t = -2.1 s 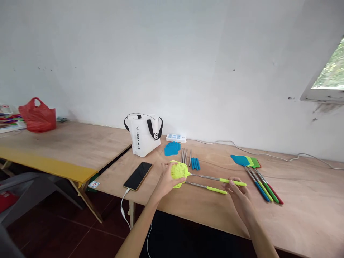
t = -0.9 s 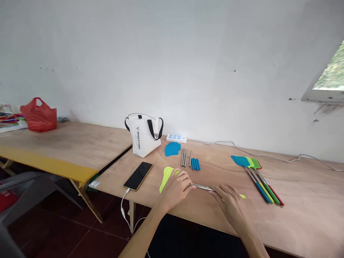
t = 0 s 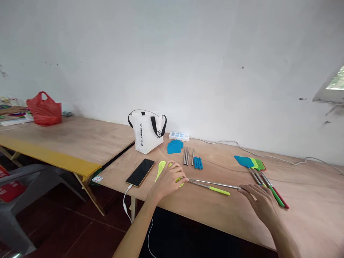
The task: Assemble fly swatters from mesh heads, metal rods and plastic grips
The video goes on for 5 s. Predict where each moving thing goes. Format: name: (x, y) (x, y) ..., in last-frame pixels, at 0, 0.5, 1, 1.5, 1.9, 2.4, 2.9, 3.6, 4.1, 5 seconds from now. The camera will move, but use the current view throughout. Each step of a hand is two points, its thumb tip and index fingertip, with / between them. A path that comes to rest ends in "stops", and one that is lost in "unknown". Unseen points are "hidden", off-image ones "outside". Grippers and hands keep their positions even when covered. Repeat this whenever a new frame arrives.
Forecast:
lime green telescopic fly swatter: (214, 183) (205, 186) (205, 192) (218, 186) (216, 185) (206, 190) (207, 193) (210, 187) (219, 187) (208, 185)
left hand: (187, 178)/(184, 183) (197, 184)/(193, 190) (202, 190)/(199, 195) (183, 177)/(182, 183) (183, 175)/(183, 181) (200, 187)/(195, 191) (205, 191)/(199, 196) (190, 181)/(187, 186) (181, 175)/(179, 181) (187, 177)/(183, 183)
right hand: (243, 192)/(240, 191) (216, 192)/(213, 191) (211, 195)/(208, 195) (250, 195)/(245, 193) (250, 198)/(245, 195) (217, 194)/(214, 195) (213, 195)/(211, 197) (231, 193)/(230, 198) (260, 200)/(254, 197) (232, 192)/(230, 195)

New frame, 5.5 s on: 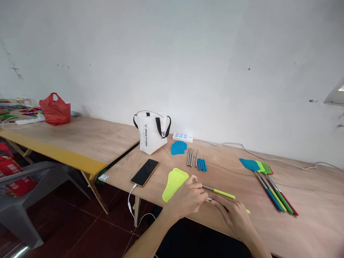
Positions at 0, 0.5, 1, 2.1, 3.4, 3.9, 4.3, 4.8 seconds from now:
lime green telescopic fly swatter: (207, 199) (205, 187) (203, 181) stops
lime green telescopic fly swatter: (204, 186) (204, 186) (204, 186) (201, 191) (214, 186) (200, 193) (202, 195) (209, 186)
left hand: (205, 196)/(198, 201) (202, 188)/(199, 190) (193, 183)/(193, 184) (195, 189)/(190, 194) (190, 178)/(189, 185) (198, 192)/(193, 195) (200, 195)/(194, 194) (193, 184)/(190, 186)
right hand: (216, 201)/(211, 203) (221, 195)/(217, 194) (218, 194)/(214, 189) (219, 196)/(215, 196) (242, 197)/(239, 197) (207, 196)/(205, 201) (208, 196)/(208, 201) (230, 194)/(228, 194)

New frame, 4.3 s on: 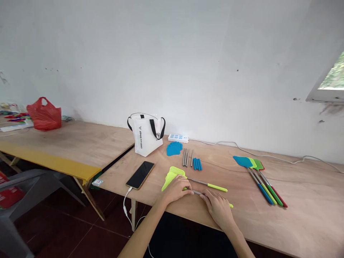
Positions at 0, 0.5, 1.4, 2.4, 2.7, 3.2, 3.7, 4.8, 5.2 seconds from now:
lime green telescopic fly swatter: (197, 193) (204, 184) (202, 190) (200, 189) (201, 190) (202, 192) (209, 183) (195, 186) (195, 186)
left hand: (196, 193)/(190, 193) (188, 183)/(186, 185) (200, 190)/(197, 193) (194, 187)/(193, 189) (194, 189)/(193, 190) (197, 191)/(196, 193) (185, 179)/(183, 183) (191, 184)/(191, 183) (191, 185)/(190, 182)
right hand: (204, 193)/(204, 199) (225, 190)/(223, 191) (209, 193)/(205, 196) (214, 193)/(209, 192) (214, 195)/(211, 198) (209, 196)/(207, 197) (234, 190)/(233, 190) (210, 190)/(207, 187) (212, 192)/(208, 188)

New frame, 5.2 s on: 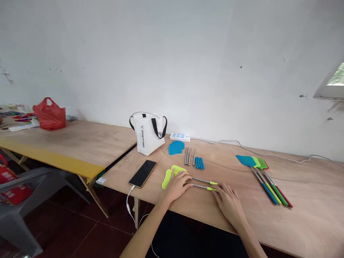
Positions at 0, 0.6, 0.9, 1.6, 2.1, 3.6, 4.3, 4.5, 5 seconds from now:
lime green telescopic fly swatter: (200, 180) (200, 180) (200, 180) (200, 180) (200, 180) (200, 180) (205, 187) (205, 190) (216, 182)
lime green telescopic fly swatter: (197, 186) (199, 185) (199, 185) (199, 185) (199, 185) (199, 185) (203, 192) (203, 193) (215, 183)
left hand: (193, 185)/(193, 182) (191, 180)/(187, 181) (189, 180)/(188, 179) (176, 170)/(181, 168) (174, 172)/(176, 169) (174, 172)/(176, 169) (180, 176)/(182, 176) (180, 175)/(182, 173) (176, 169)/(178, 167)
right hand: (215, 192)/(211, 188) (217, 192)/(212, 187) (218, 191)/(216, 187) (221, 192)/(218, 187) (224, 192)/(224, 182) (223, 192)/(222, 182) (208, 194)/(201, 190) (209, 194)/(203, 194) (224, 189)/(219, 188)

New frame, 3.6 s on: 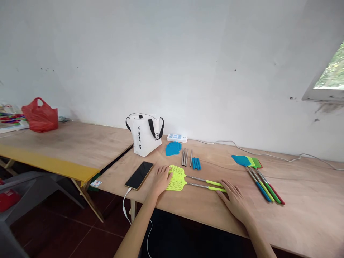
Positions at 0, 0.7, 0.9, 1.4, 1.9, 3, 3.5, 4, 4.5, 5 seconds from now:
lime green telescopic fly swatter: (197, 179) (202, 187) (202, 190) (213, 182) (246, 168) (249, 173) stops
lime green telescopic fly swatter: (196, 186) (199, 192) (200, 193) (212, 183) (243, 169) (245, 173) stops
left hand: (171, 173)/(173, 170) (177, 177)/(179, 177) (177, 176)/(179, 174) (173, 170)/(175, 168) (174, 173)/(176, 172) (175, 176)/(177, 174) (175, 176)/(177, 174) (181, 171)/(181, 164) (192, 168)/(191, 159) (193, 168)/(195, 161)
right hand: (219, 191)/(218, 182) (204, 194)/(198, 190) (205, 194)/(200, 194) (220, 188)/(215, 187) (247, 174)/(245, 173) (207, 172)/(205, 166) (203, 173)/(198, 168) (204, 173)/(201, 170) stops

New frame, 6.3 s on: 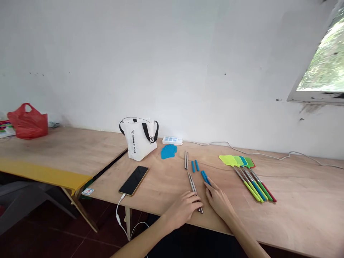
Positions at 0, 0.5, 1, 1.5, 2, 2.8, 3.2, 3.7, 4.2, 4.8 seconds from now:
silver metal rod: (193, 191) (185, 190) (187, 193) stops
silver metal rod: (195, 191) (187, 188) (189, 190) (189, 190) (189, 190) (189, 190) (189, 190) (189, 190) (189, 190) (187, 188)
blue plastic grip: (206, 178) (212, 182) (212, 182) (214, 182) (214, 182) (214, 182) (214, 182) (213, 183) (215, 184) (216, 185)
blue plastic grip: (204, 178) (209, 183) (210, 183) (212, 182) (212, 182) (212, 182) (212, 182) (211, 183) (214, 189) (217, 190)
pair of blue mesh swatter heads: (168, 152) (168, 152) (168, 152) (168, 152) (169, 149) (158, 181) stops
left hand: (194, 207)/(205, 209) (198, 191)/(204, 189) (199, 187)/(202, 181) (173, 162)/(173, 155) (176, 155)/(172, 148) (166, 189)/(167, 180) (181, 184)/(181, 173) (196, 198)/(200, 191) (189, 195)/(193, 190) (193, 193)/(196, 193)
right hand: (208, 189)/(202, 183) (214, 193)/(208, 188) (213, 192)/(208, 188) (206, 196)/(198, 189) (205, 197)/(197, 190) (204, 197)/(198, 191) (205, 197)/(198, 191) (207, 194)/(206, 186) (214, 192)/(211, 190) (219, 191)/(213, 186)

